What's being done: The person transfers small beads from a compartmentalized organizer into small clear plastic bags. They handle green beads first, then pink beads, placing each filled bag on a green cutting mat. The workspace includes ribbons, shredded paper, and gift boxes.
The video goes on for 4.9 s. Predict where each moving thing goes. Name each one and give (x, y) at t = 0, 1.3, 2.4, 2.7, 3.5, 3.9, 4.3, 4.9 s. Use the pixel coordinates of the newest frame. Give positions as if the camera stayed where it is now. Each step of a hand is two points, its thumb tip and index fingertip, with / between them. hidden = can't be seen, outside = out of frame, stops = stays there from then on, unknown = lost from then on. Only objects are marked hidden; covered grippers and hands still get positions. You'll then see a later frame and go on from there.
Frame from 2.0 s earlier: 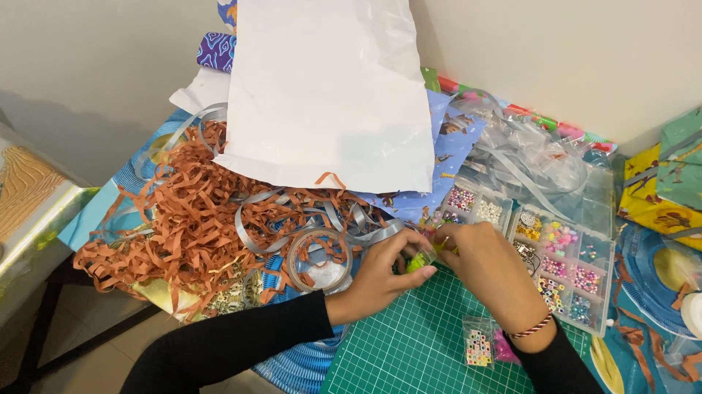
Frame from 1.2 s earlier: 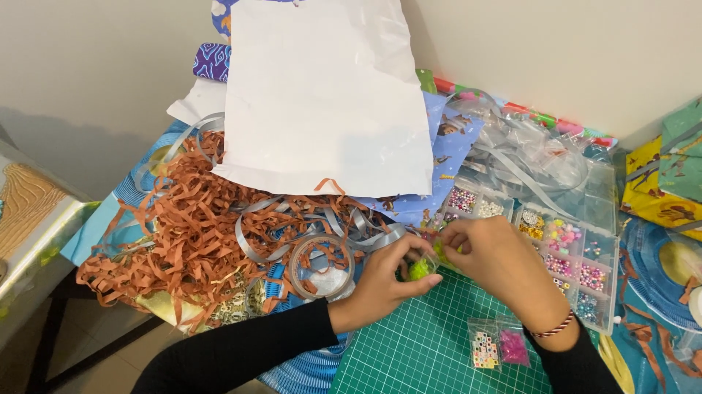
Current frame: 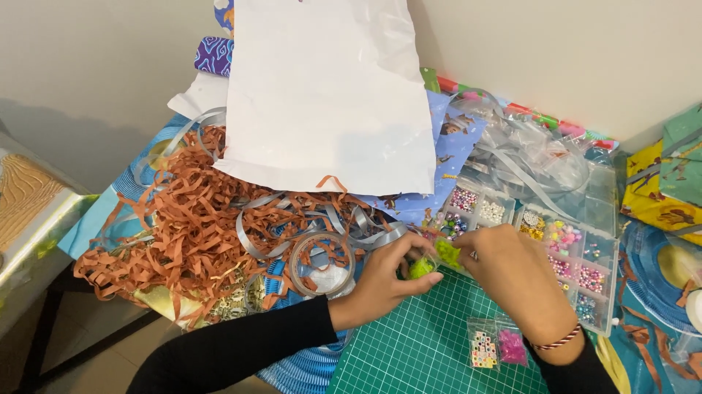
left hand: (438, 274)/(434, 256) (441, 277)/(433, 255) (422, 257)/(427, 244) (431, 269)/(430, 249) (434, 279)/(431, 252) (435, 276)/(433, 252) (437, 277)/(434, 253) (438, 281)/(435, 253)
right hand: (471, 252)/(455, 253) (442, 260)/(429, 257) (434, 267)/(447, 287) (448, 266)/(445, 264) (443, 253)/(448, 253) (446, 252)/(444, 254) (459, 252)/(455, 250) (436, 268)/(431, 262)

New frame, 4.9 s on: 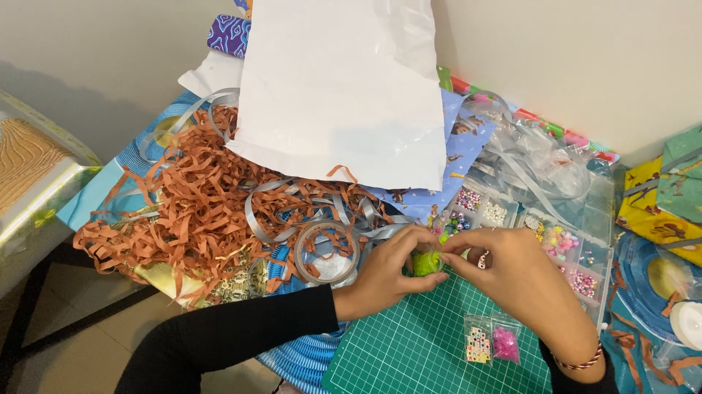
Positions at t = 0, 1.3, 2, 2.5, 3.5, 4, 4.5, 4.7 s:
small clear bag of green beads: (427, 262) (427, 261) (438, 268) (435, 262) (433, 267) (436, 276) (441, 288) (439, 285)
left hand: (444, 274)/(442, 248) (418, 248)/(446, 223) (434, 254)/(440, 255) (444, 279)/(446, 239) (447, 281)/(447, 244) (436, 257)/(435, 261) (444, 273)/(439, 274) (439, 268)/(437, 269)
right hand: (443, 261)/(437, 255) (448, 263)/(449, 258) (449, 260)/(452, 272) (453, 256)/(463, 273) (439, 261)/(435, 256) (441, 266)/(440, 266) (452, 276)/(460, 285) (447, 272)/(449, 276)

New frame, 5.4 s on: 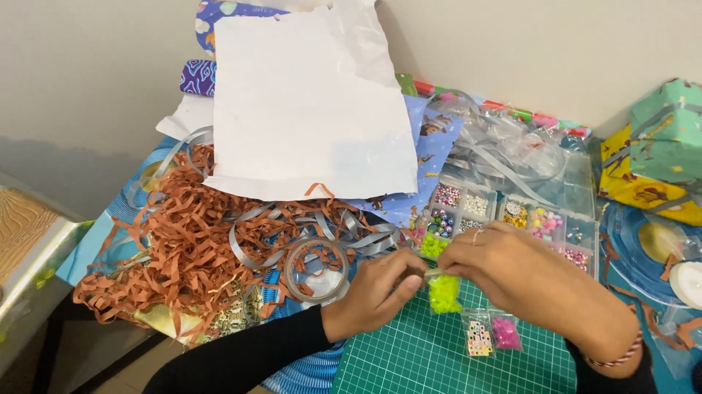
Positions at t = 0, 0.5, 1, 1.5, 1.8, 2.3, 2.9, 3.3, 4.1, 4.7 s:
small clear bag of green beads: (443, 291) (465, 309) (455, 325) (451, 326) (443, 332) stops
small clear zip bag: hidden hidden hidden outside outside outside outside outside (444, 316) (448, 323)
left hand: (416, 277)/(426, 277) (425, 282)/(439, 282) (456, 358)/(456, 345) (453, 356)/(434, 352) (453, 362)/(429, 355) (454, 358)/(430, 353) (453, 360)/(430, 356) (462, 359)/(452, 352) (458, 341)/(465, 296) (459, 340)/(460, 308)
right hand: (450, 271)/(444, 271) (532, 308)/(515, 290) (501, 365)/(490, 328) (696, 329)/(689, 311) outside outside outside outside (459, 353)/(454, 312) (463, 345)/(462, 316)

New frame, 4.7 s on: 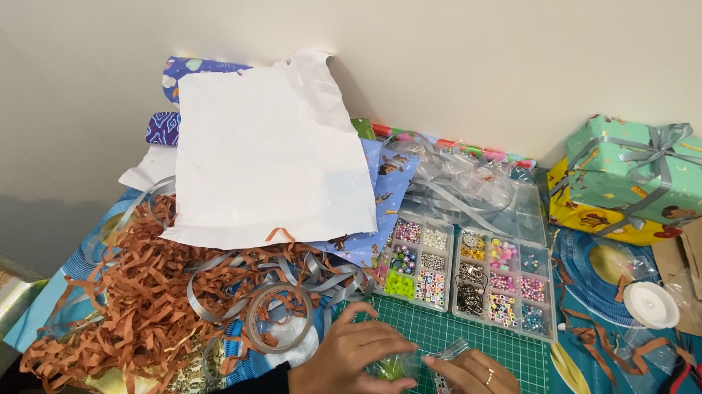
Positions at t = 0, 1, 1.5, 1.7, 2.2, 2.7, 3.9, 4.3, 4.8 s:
small clear zip bag: (401, 366) (400, 379) (410, 387) (409, 387) (407, 387) (377, 323) outside outside outside
blue cartoon wrapping paper: (386, 195) (386, 195) (386, 195) (386, 195) (386, 195) (386, 195) (335, 208) (317, 202) (313, 201)
left hand: (416, 382)/(415, 348) outside/(425, 374) outside/(429, 369) outside/(430, 368) outside/(420, 380) (392, 334)/(395, 309) outside/(414, 391) outside outside
right hand: (427, 385)/(424, 354) (407, 392)/(404, 393) outside/(411, 390) (414, 389)/(417, 393) outside/(411, 388) (464, 319)/(440, 307) (371, 223)/(342, 211) (347, 212)/(324, 195) (370, 247)/(357, 243)

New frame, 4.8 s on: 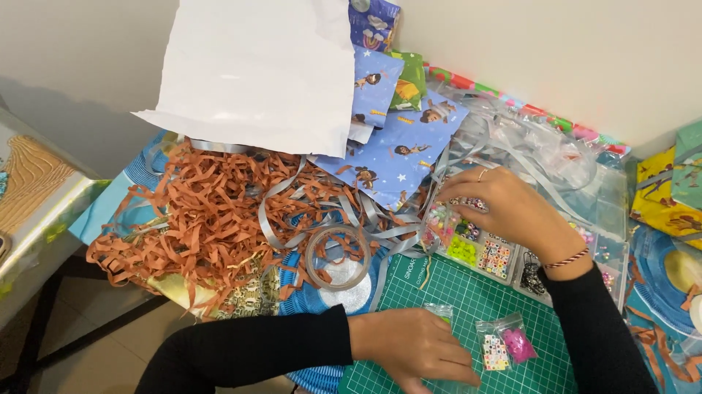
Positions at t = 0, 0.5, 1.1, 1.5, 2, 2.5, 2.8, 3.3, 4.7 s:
small clear zip bag: (452, 384) (448, 384) (465, 328) (442, 260) (433, 226) (428, 216) (422, 214) (427, 222) (416, 220)
silver ribbon: (399, 230) (399, 230) (416, 222) (416, 213) (435, 176) (435, 176) (435, 176) (403, 202) (399, 227)
left hand: outside/(479, 379) outside/(478, 378) (467, 353)/(478, 318) (455, 271)/(451, 247) (445, 239)/(434, 209) (435, 224)/(426, 201) (433, 223)/(428, 201) (433, 226)/(435, 210) (431, 228)/(423, 200)
right hand: (452, 209)/(437, 203) (412, 179)/(407, 178) (449, 204)/(446, 209) (466, 196)/(461, 201) (449, 214)/(441, 211) (462, 197)/(448, 186) (444, 195)/(435, 193) (421, 185)/(405, 182) (448, 194)/(444, 203)

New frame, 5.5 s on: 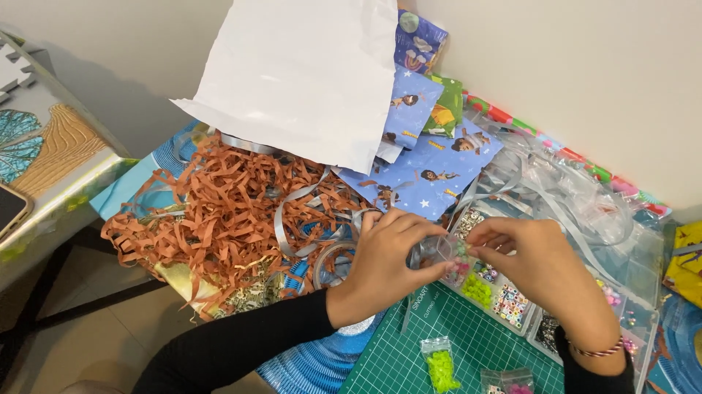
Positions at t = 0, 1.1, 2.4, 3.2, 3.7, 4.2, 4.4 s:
left hand: (453, 266)/(444, 233) (452, 255)/(446, 232) (451, 261)/(443, 236) (448, 262)/(443, 237) (451, 264)/(443, 236) (451, 261)/(443, 236) (444, 247)/(438, 226)
right hand: (474, 251)/(467, 252) (457, 271)/(455, 266) (461, 251)/(458, 246) (466, 266)/(460, 272) (456, 244)/(449, 241) (457, 241)/(450, 235) (462, 244)/(457, 244)

